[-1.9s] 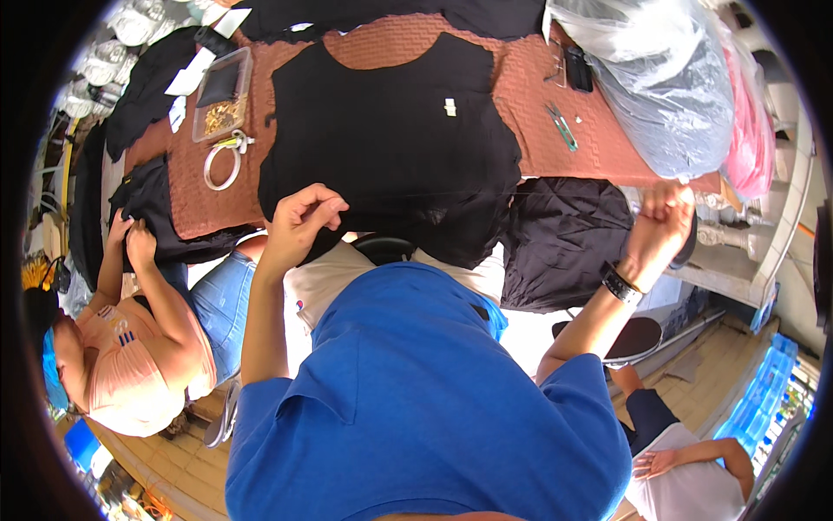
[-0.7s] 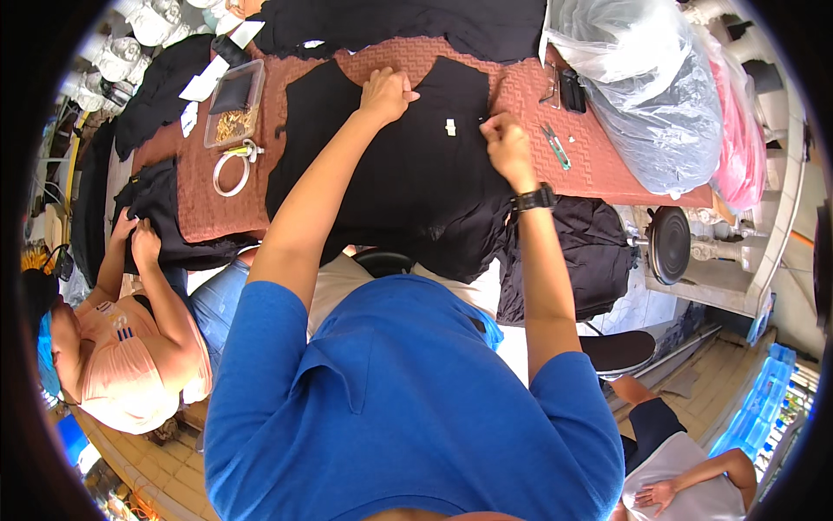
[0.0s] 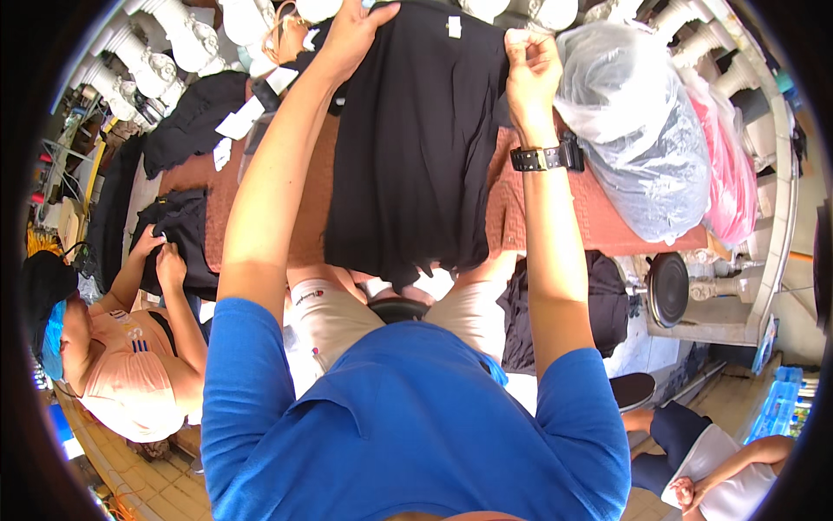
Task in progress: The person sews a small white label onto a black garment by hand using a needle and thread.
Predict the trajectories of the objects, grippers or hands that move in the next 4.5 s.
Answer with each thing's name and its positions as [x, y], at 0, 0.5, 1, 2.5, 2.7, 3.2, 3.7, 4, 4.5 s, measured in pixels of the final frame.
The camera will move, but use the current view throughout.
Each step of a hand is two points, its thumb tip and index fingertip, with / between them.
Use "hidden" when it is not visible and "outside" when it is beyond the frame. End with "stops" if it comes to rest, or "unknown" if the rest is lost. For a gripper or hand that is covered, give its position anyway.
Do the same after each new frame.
black garment with small white label: [416, 137] [409, 218] [415, 224] [418, 222] [418, 222] [417, 224] stops
left hand: [392, 12]/outside [401, 193]/[421, 175] [413, 195]/[423, 174] [420, 215]/[395, 160] [418, 215]/[395, 161] [416, 218]/[393, 163] [416, 220]/[398, 167] [416, 222]/[398, 169] [415, 219]/[389, 167]
right hand: [502, 39]/[508, 38] [469, 151]/[472, 151] [469, 193]/[471, 191] [436, 230]/[426, 210] [435, 233]/[424, 214] stops

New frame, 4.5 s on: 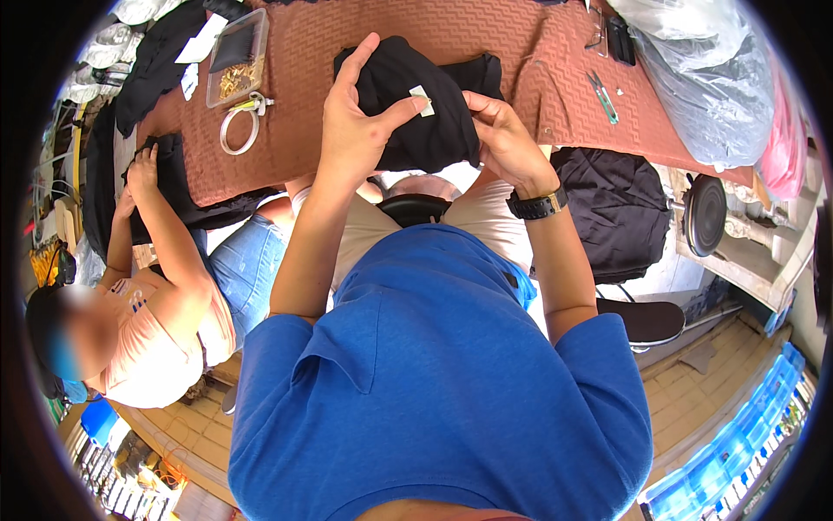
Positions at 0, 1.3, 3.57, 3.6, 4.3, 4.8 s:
left hand: [424, 104]/[384, 41] [430, 110]/[403, 47] [424, 108]/[391, 49] [423, 106]/[388, 48] [399, 87]/[355, 31] [377, 78]/[331, 32]
right hand: [455, 115]/[436, 100] [457, 128]/[438, 100] [471, 96]/[470, 82] [474, 90]/[476, 75] unknown

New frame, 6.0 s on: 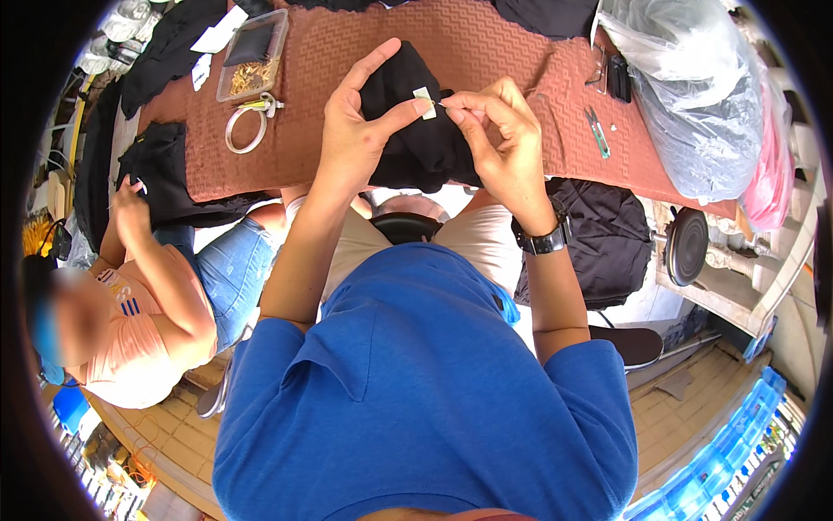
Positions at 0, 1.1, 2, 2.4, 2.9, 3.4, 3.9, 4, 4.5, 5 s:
sewing needle with thread: [439, 103] [442, 112] [440, 114] hidden hidden hidden [465, 108] [448, 106] [441, 105] [441, 106]
left hand: [425, 105]/[402, 48] [430, 115]/[413, 59] [426, 118]/[414, 64] [426, 111]/[406, 60] [420, 113]/[405, 60] [402, 101]/[383, 51] [432, 111]/[405, 49] stops
right hand: [461, 114]/[449, 103] [452, 117]/[450, 111] [450, 119]/[446, 112] [448, 117]/[441, 107] [628, 93]/[610, 96] unknown

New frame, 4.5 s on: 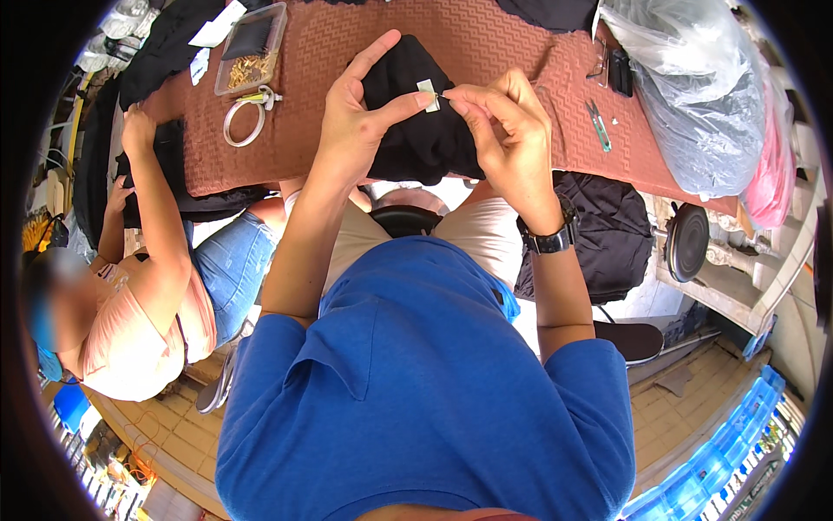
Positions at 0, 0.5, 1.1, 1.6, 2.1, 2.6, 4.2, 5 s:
left hand: [428, 100]/[406, 41] [429, 101]/[407, 41] [431, 110]/[418, 53] [430, 111]/[424, 57] [430, 112]/[425, 59] [431, 110]/[426, 57] [428, 100]/[414, 43] [431, 102]/[415, 44]
right hand: [467, 105]/[454, 92] [469, 106]/[455, 94] [455, 109]/[454, 101] [458, 108]/[454, 103] [453, 111]/[450, 104] [455, 113]/[455, 110] [467, 105]/[458, 91] [467, 104]/[457, 92]

